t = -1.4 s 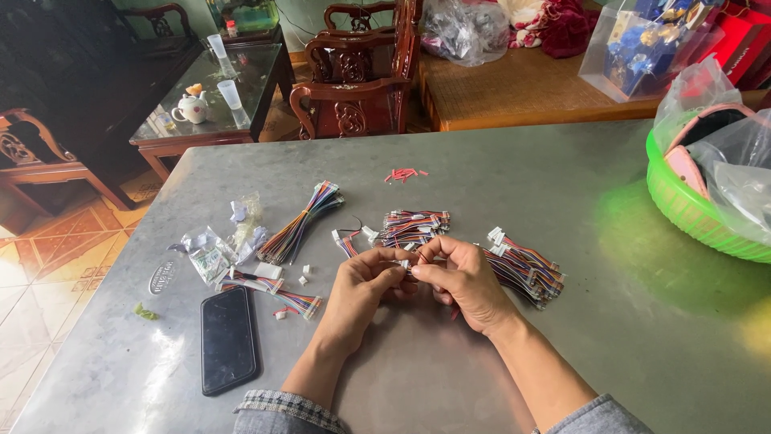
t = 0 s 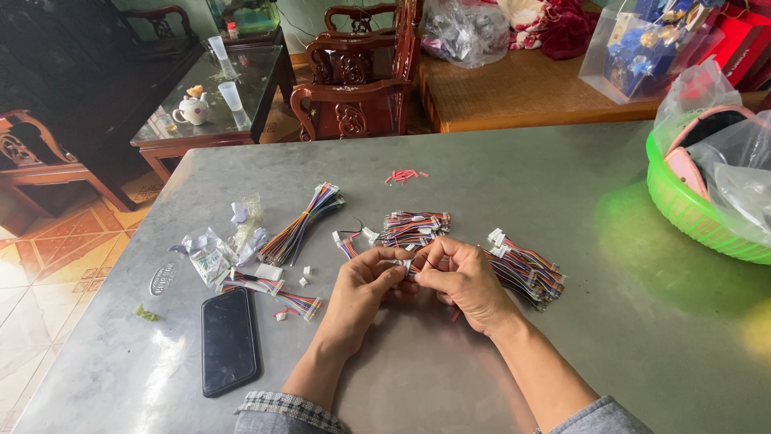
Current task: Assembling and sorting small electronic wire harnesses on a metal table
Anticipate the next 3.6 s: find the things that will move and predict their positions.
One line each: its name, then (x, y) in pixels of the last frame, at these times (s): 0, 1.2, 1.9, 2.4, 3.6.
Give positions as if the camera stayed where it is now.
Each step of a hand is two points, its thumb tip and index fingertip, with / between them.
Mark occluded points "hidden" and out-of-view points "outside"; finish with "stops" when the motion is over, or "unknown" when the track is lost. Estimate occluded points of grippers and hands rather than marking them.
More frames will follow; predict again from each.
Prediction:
bundle of multicolored wire harnesses with white connectors: (525, 269) (525, 269) (525, 269) (503, 264) (432, 281)
left hand: (404, 269)/(413, 256) (405, 270)/(414, 258) (411, 274)/(416, 244) (404, 266)/(411, 268) (363, 329)/(359, 329)
right hand: (414, 279)/(425, 277) (417, 278)/(425, 276) (433, 275)/(445, 280) (490, 286)/(506, 246) (425, 296)/(449, 248)

